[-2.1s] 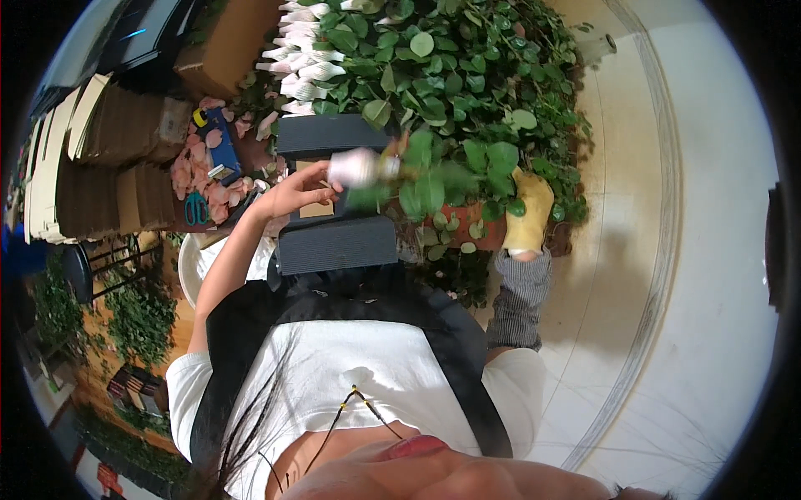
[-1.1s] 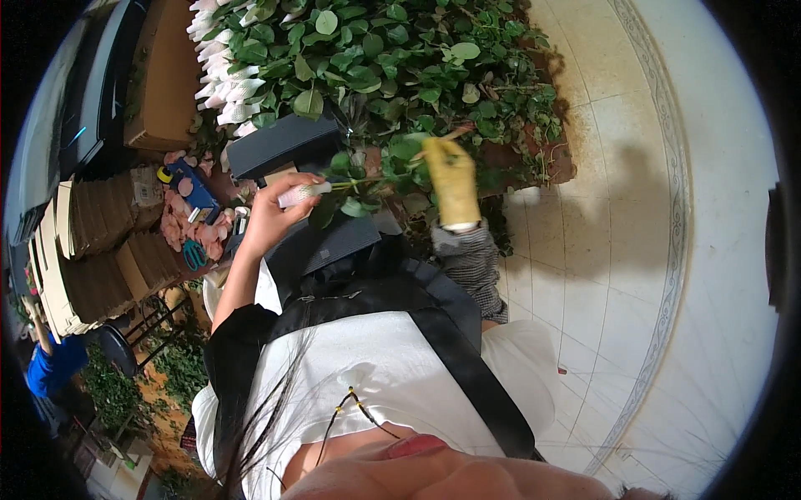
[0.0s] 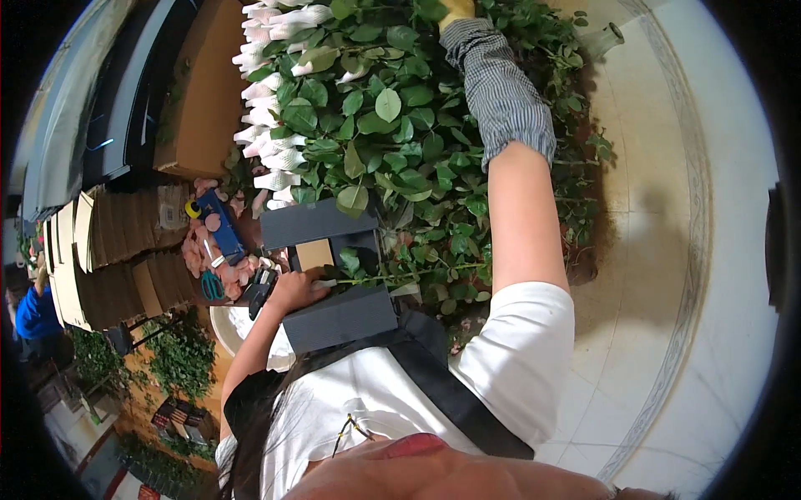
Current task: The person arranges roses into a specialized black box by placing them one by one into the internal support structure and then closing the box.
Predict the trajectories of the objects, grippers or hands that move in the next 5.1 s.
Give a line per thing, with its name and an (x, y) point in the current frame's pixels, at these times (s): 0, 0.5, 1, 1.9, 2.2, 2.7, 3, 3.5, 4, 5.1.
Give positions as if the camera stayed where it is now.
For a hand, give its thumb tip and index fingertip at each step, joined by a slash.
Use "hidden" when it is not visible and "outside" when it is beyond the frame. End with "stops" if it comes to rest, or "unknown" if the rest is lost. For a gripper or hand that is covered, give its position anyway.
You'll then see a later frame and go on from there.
pink rose with leafy stem: (388, 278) (399, 273) (405, 266) (384, 266) (374, 270) (371, 275) (359, 276) (360, 277) (359, 277) (353, 279)
pink rose with leafy stem: hidden hidden hidden (405, 244) (387, 246) (381, 251) (375, 256) hidden hidden hidden
pink rose with leafy stem: hidden hidden hidden hidden hidden (402, 157) (394, 231) (377, 242) (362, 244) hidden
pink rose with leafy stem: hidden hidden hidden hidden hidden hidden hidden hidden (379, 202) (380, 251)
white mesh bud sleeve: (322, 285) (328, 272) (333, 266) (336, 269) hidden hidden hidden hidden hidden hidden
left hand: (326, 291)/(317, 274) (325, 282)/(329, 267) (333, 274)/(336, 255) (335, 258)/(337, 243) (337, 279)/(334, 251) (331, 282)/(331, 253) (327, 270)/(330, 253) (325, 268)/(323, 253) (325, 270)/(320, 252) (320, 266)/(316, 240)
right hand: outside (454, 133)/(451, 108) (451, 164)/(448, 137) (455, 261)/(455, 261) (437, 226)/(437, 200) (504, 194)/(490, 170) (447, 249)/(438, 239) (437, 113)/(437, 84) (507, 197)/(482, 181) (441, 175)/(442, 152)

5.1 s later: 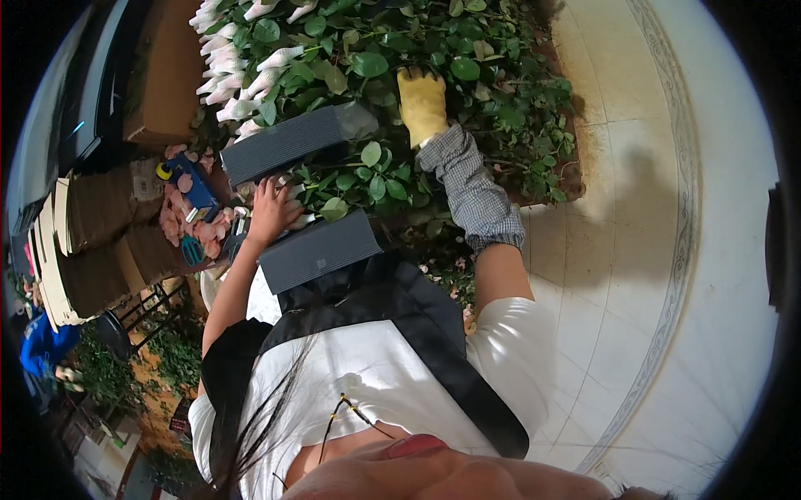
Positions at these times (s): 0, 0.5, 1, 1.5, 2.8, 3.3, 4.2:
pink rose with leafy stem: (332, 214) (332, 213) (335, 213) (338, 210) (337, 213) (349, 202) (342, 214)
pink rose with leafy stem: (357, 182) (357, 178) (356, 174) (353, 174) (356, 174) (357, 166) hidden
pink rose with leafy stem: hidden hidden hidden hidden hidden outside (368, 173)
right hand: (407, 96)/(405, 73) (446, 96)/(439, 82) (423, 76)/(420, 54) outside (413, 9)/outside outside (420, 168)/(419, 164)

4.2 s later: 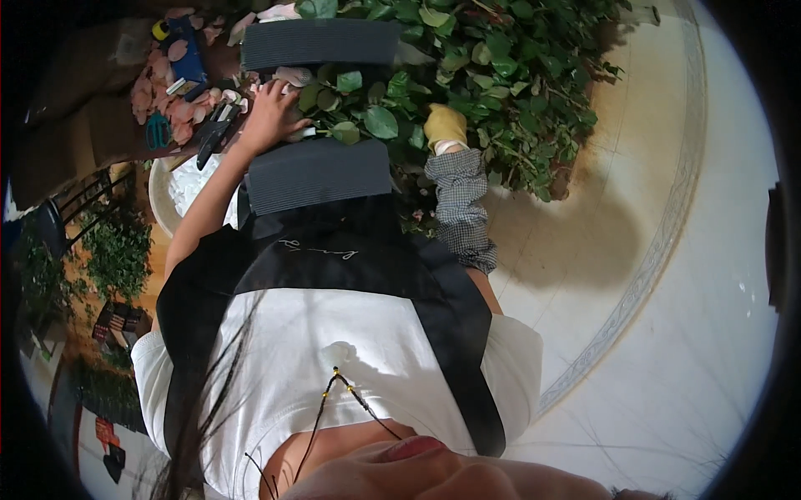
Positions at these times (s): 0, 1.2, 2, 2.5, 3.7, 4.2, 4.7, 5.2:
pink rose with leafy stem: (340, 132) (305, 135) (306, 136) (297, 135) stops
pink rose with leafy stem: (376, 100) (305, 78) stops
white mesh bud sleeve: hidden (314, 136) (311, 137) (309, 137) (280, 127) (221, 121) (303, 98) (307, 82)
white mesh bud sleeve: hidden (304, 118) (304, 118) (304, 118) (301, 117) (240, 115) hidden hidden
left hand: (304, 118)/(296, 90) (296, 136)/(285, 141) (296, 139)/(283, 135) (267, 130)/(260, 136) (281, 127)/(269, 125) (228, 112)/(234, 114) (299, 101)/(300, 98) (307, 84)/(299, 80)
right hand: (433, 115)/(432, 110) (316, 135)/(314, 125) (328, 138)/(336, 128) (332, 135)/(337, 129) (320, 117)/(331, 104) (333, 121)/(343, 115) (330, 107)/(342, 100) (322, 98)/(324, 81)

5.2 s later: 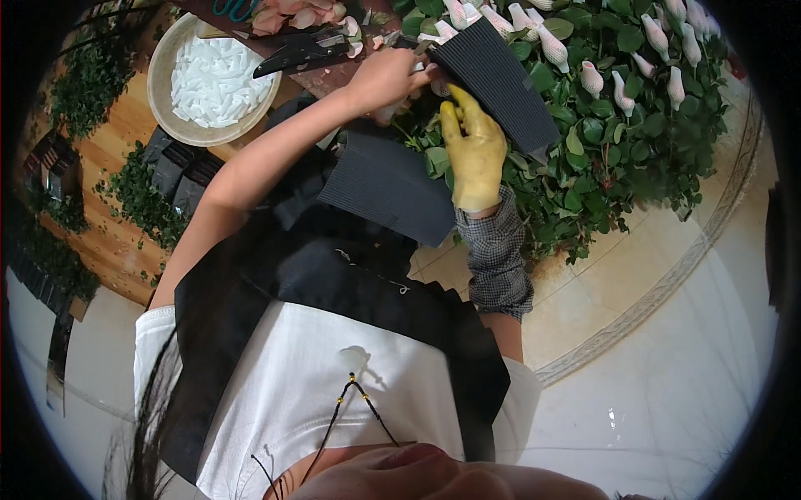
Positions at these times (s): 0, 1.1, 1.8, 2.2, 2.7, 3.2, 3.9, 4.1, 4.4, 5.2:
pink rose with leafy stem: (425, 71) (425, 71) (425, 71) (425, 71) (425, 71) (425, 71) (425, 71) (425, 71) (425, 71) (438, 82)
pink rose with leafy stem: (442, 85) (451, 87) (453, 89) (454, 102) (455, 104) (451, 110) (446, 111) (454, 109) (449, 87) (456, 93)
white mesh bud sleeve: (419, 67) (399, 62) hidden hidden hidden hidden hidden hidden hidden hidden
left hand: (430, 80)/(420, 65) (411, 62)/(405, 60) (323, 65)/(326, 60) (432, 99)/(441, 85) (435, 109)/(439, 103) (436, 107)/(436, 104) (437, 100)/(439, 90) (405, 66)/(402, 66) (341, 59)/(349, 69) (407, 77)/(419, 58)
right hand: (436, 109)/(448, 94) (442, 96)/(465, 77) (449, 105)/(450, 109) (452, 118)/(454, 113) (452, 124)/(454, 113) (454, 130)/(457, 114) (454, 133)/(454, 121) (461, 131)/(463, 122) (453, 118)/(463, 105) (444, 120)/(454, 107)

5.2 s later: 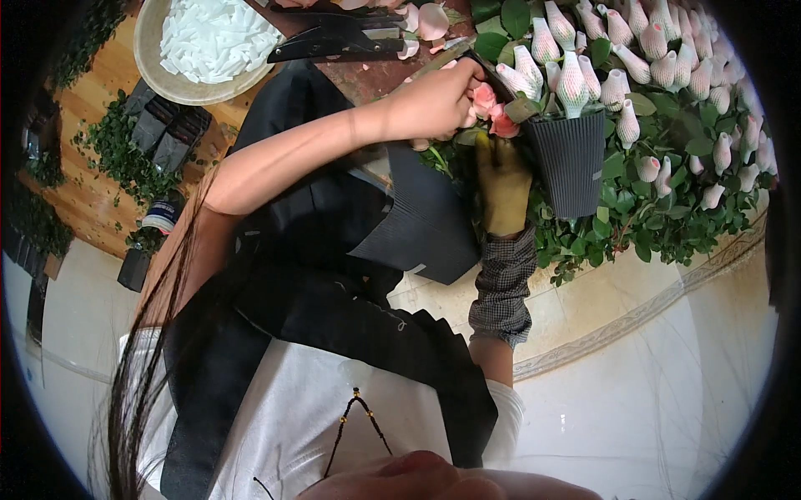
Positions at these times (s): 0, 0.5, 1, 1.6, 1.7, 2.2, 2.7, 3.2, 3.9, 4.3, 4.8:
pink rose with leafy stem: (484, 100) (483, 115) (484, 124) (478, 124) (480, 119) (481, 123) (479, 126) (478, 121) (479, 133) (479, 123) (481, 122)
left hand: (460, 97)/(477, 75) (458, 116)/(475, 93) (464, 126)/(472, 106) (441, 138)/(448, 129) (444, 135)/(442, 124) (462, 108)/(466, 98) (477, 109)/(480, 100) (464, 109)/(466, 98) (464, 126)/(478, 118) (456, 109)/(462, 95) (465, 118)/(462, 109)
right hand: (479, 141)/(493, 130) (480, 132)/(491, 124) (482, 139)/(493, 129) (480, 141)/(495, 131) (480, 142)/(494, 132) (478, 144)/(487, 140) (481, 141)/(487, 149) (482, 142)/(487, 141) (481, 142)/(486, 142) (481, 141)/(483, 151) (480, 142)/(488, 135)

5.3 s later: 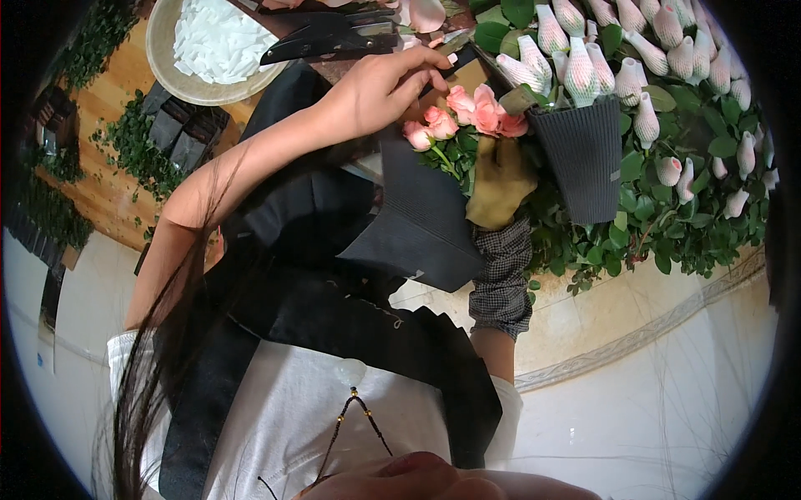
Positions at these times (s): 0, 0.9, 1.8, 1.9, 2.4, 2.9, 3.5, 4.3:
pink rose with leafy stem: (487, 112) (470, 80) (468, 73) (462, 68) (465, 68) (459, 71) (459, 80) (462, 68)
pink rose with leafy stem: (512, 124) (512, 124) (512, 124) (512, 124) (512, 124) (502, 109) (503, 108) hidden
left hand: (423, 74)/(441, 61) (393, 82)/(411, 64) (422, 117)/(433, 111) (426, 107)/(438, 98) (454, 80)/(458, 49) (446, 80)/(454, 45) (434, 59)/(439, 31) (438, 88)/(441, 86)
right hand: (490, 132)/(499, 122) (434, 128)/(469, 102) (463, 121)/(488, 107) (459, 117)/(480, 99) (464, 116)/(479, 95) (480, 113)/(500, 90) (457, 113)/(478, 76) (475, 110)/(487, 85)

